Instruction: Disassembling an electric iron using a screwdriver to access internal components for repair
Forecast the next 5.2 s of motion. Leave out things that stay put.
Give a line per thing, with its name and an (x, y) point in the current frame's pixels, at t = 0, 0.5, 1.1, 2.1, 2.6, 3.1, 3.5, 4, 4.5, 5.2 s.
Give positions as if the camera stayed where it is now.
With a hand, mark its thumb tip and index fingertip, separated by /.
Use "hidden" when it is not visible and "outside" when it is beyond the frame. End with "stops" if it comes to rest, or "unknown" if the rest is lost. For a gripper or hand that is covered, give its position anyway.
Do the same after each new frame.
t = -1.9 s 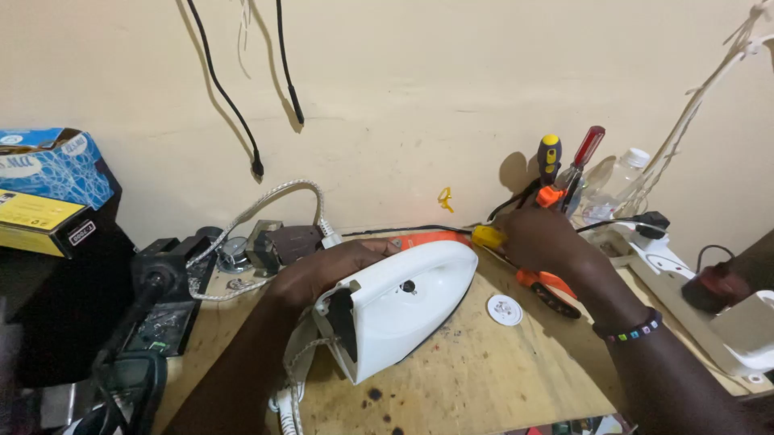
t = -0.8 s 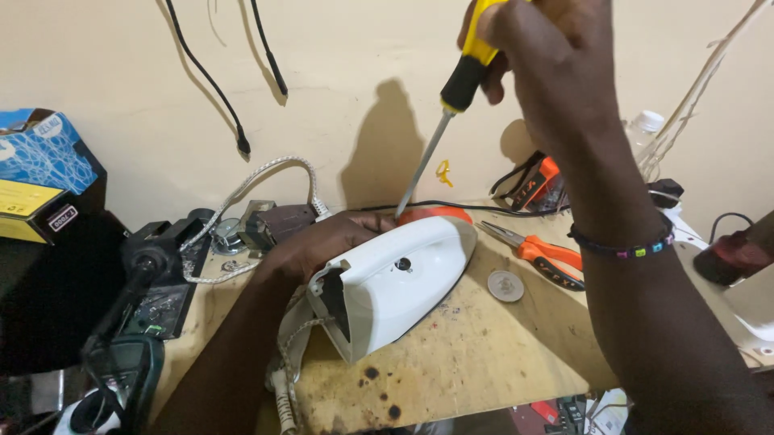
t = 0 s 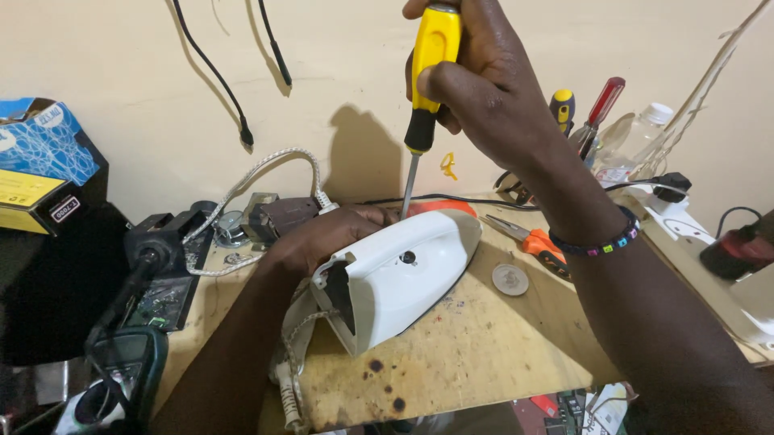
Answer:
yellow and black screwdriver: (420, 129) (422, 126) (421, 116) (405, 128) (414, 128) (400, 136) (412, 124) (409, 130) (405, 126) (400, 139)
left hand: (392, 247)/(392, 249) (391, 247)/(394, 251) (382, 252)/(391, 249) (387, 249)/(386, 252) (388, 247)/(396, 247) (394, 243)/(401, 250) (391, 238)/(399, 240) (385, 258)/(396, 255) (372, 253)/(395, 249) (401, 251)/(418, 251)
right hand: (432, 84)/(409, 16) (437, 78)/(410, 19) (438, 65)/(429, 72) (373, 65)/(379, 55) (368, 66)/(382, 51) (334, 91)/(362, 52) (363, 43)/(394, 48) (350, 53)/(370, 50) (366, 67)/(370, 64) (405, 72)/(341, 27)

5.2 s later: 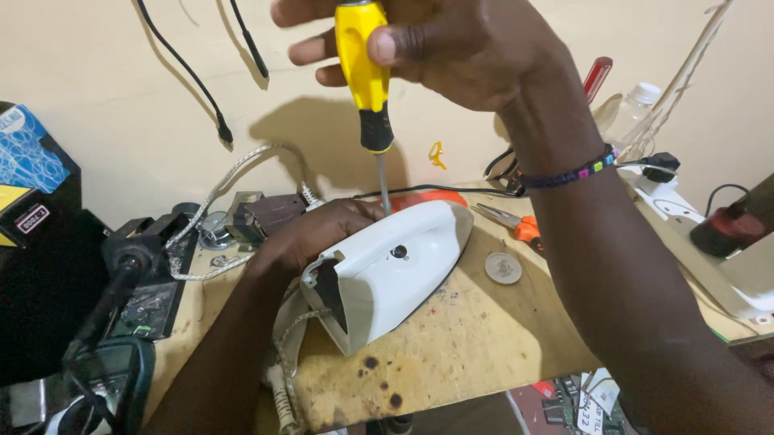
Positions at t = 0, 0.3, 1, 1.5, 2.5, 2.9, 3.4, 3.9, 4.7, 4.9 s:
yellow and black screwdriver: (375, 128) (360, 122) (376, 120) (376, 121) (361, 134) (381, 120) (380, 117) (455, 49) (457, 197) (457, 197)
red-handled screwdriver: (594, 82) (594, 82) (594, 82) (594, 82) (594, 82) (594, 82) (594, 82) (594, 82) (594, 82) (572, 77)
left hand: (389, 244)/(406, 244) (379, 237)/(382, 237) (381, 248)/(389, 247) (379, 240)/(389, 243) (381, 247)/(388, 244) (380, 247)/(379, 245) (381, 233)/(385, 237) (381, 245)/(392, 241) (385, 236)/(404, 227) (388, 246)/(401, 244)
right hand: (375, 55)/(304, 8) (337, 44)/(301, 20) (330, 28)/(318, 8) (330, 45)/(345, 15) (346, 41)/(301, 20) (342, 15)/(349, 30) (348, 12)/(353, 18) outside (537, 137)/(538, 132) (568, 104)/(551, 71)

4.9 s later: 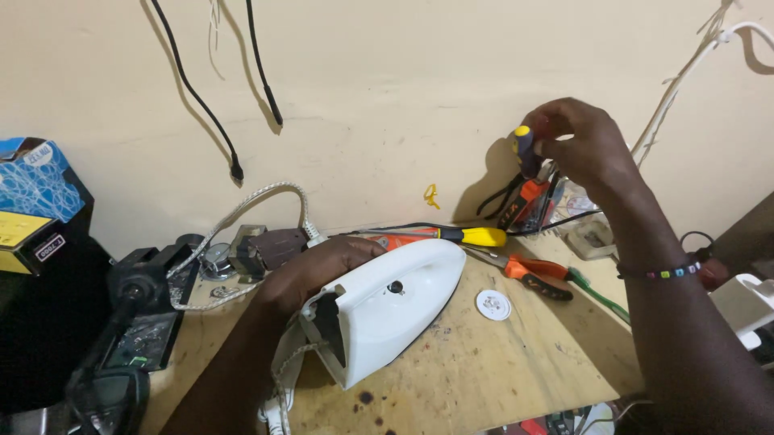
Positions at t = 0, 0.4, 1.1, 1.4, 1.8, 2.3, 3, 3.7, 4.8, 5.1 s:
red-handled screwdriver: (541, 147) (612, 34) (371, 180) (373, 183) (375, 183) (379, 182) (370, 187) (362, 187) (371, 188) (370, 188)
right hand: (546, 155)/(530, 126) (698, 27)/(652, 36) (384, 135)/(368, 98) (381, 136)/(366, 106) (378, 139)/(363, 111) (386, 147)/(360, 110) (356, 159)/(354, 124) (355, 124)/(356, 140) (358, 119)/(361, 133) (363, 129)/(340, 116)

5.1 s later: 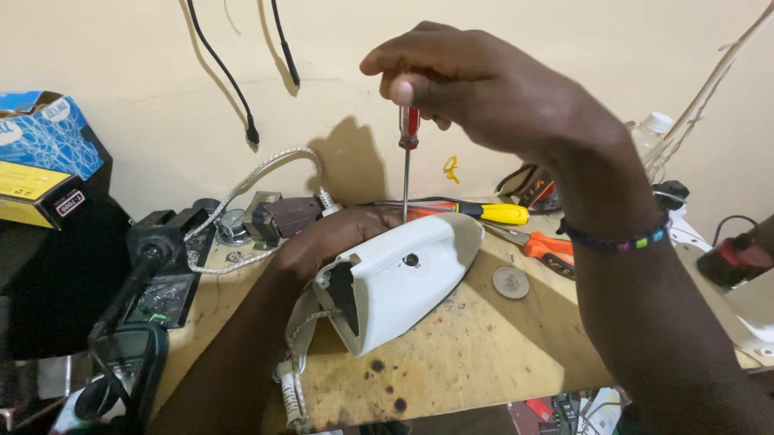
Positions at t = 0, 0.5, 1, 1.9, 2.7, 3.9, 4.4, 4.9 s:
white electric iron: (399, 277) (399, 276) (400, 277) (402, 281) (395, 279) (375, 293) (384, 286) (400, 280)
red-handled screwdriver: (409, 139) (416, 133) (395, 139) (412, 137) (504, 111) (483, 235) (489, 195) (434, 168)
left hand: (399, 254)/(411, 252) (395, 244)/(401, 242) (398, 251)/(414, 244) (396, 255)/(404, 255) (400, 244)/(406, 249) (379, 256)/(399, 244) (362, 227)/(372, 215) (370, 306)/(392, 270)
right hand: (394, 86)/(368, 72) (391, 79)/(402, 92) (368, 100)/(380, 113) (404, 99)/(393, 104) (489, 46)/(475, 36) (441, 234)/(433, 223) (441, 182)/(423, 168) (428, 71)/(435, 80)

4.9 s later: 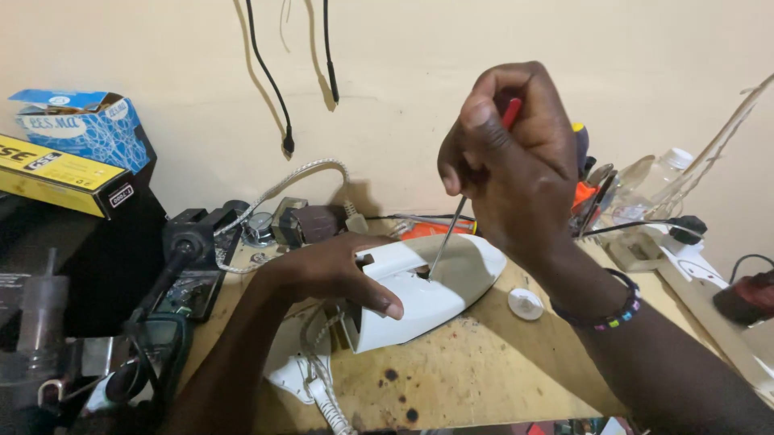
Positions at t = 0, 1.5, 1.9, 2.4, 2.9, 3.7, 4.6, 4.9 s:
red-handled screwdriver: (470, 187) (451, 202) (457, 206) (467, 206) (470, 203) (465, 199) (477, 189) (475, 206)
left hand: (394, 312)/(414, 280) (390, 311)/(425, 258) (386, 311)/(420, 279) (389, 310)/(418, 275) (391, 310)/(419, 274) (391, 310)/(416, 274) (392, 306)/(421, 253) (393, 306)/(414, 275)
right hand: (474, 102)/(477, 110) (438, 155)/(425, 155) (459, 162)/(417, 139) (481, 163)/(417, 132) (479, 179)/(427, 137) (456, 185)/(420, 126) (455, 140)/(465, 151) (484, 181)/(426, 153)

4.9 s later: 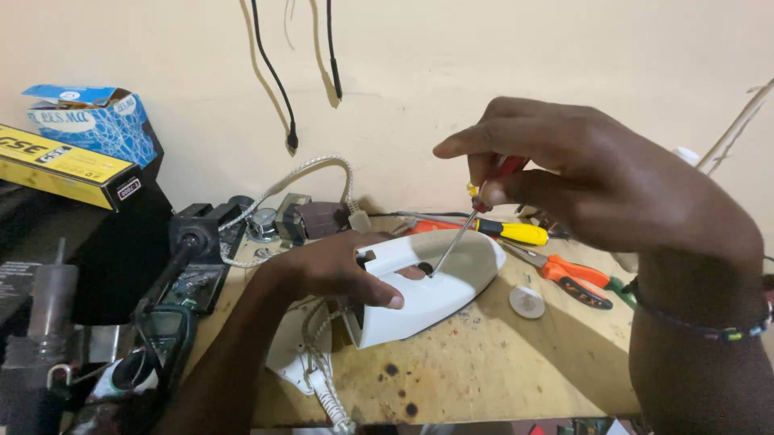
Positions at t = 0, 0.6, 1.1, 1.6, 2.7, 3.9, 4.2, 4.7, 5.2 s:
white electric iron: (422, 285) (422, 286) (422, 285) (420, 286) (421, 286) (419, 285) (417, 278) (409, 254) (409, 256)
red-handled screwdriver: (480, 204) (478, 210) (479, 210) (480, 199) (481, 201) (475, 197) (475, 185) (470, 156) (575, 115)
left hand: (397, 303)/(419, 272) (400, 306)/(430, 258) (396, 305)/(404, 291) (394, 306)/(403, 288) (395, 305)/(407, 281) (395, 307)/(405, 288) (391, 287)/(398, 281) (388, 253)/(391, 246) (387, 251)/(385, 247)
right hand: (490, 179)/(432, 151) (481, 190)/(437, 163) (493, 191)/(433, 166) (493, 200)/(447, 153) (473, 177)/(452, 177) (471, 176)/(439, 173) (456, 160)/(437, 137) (458, 133)/(451, 128) (583, 89)/(576, 103)

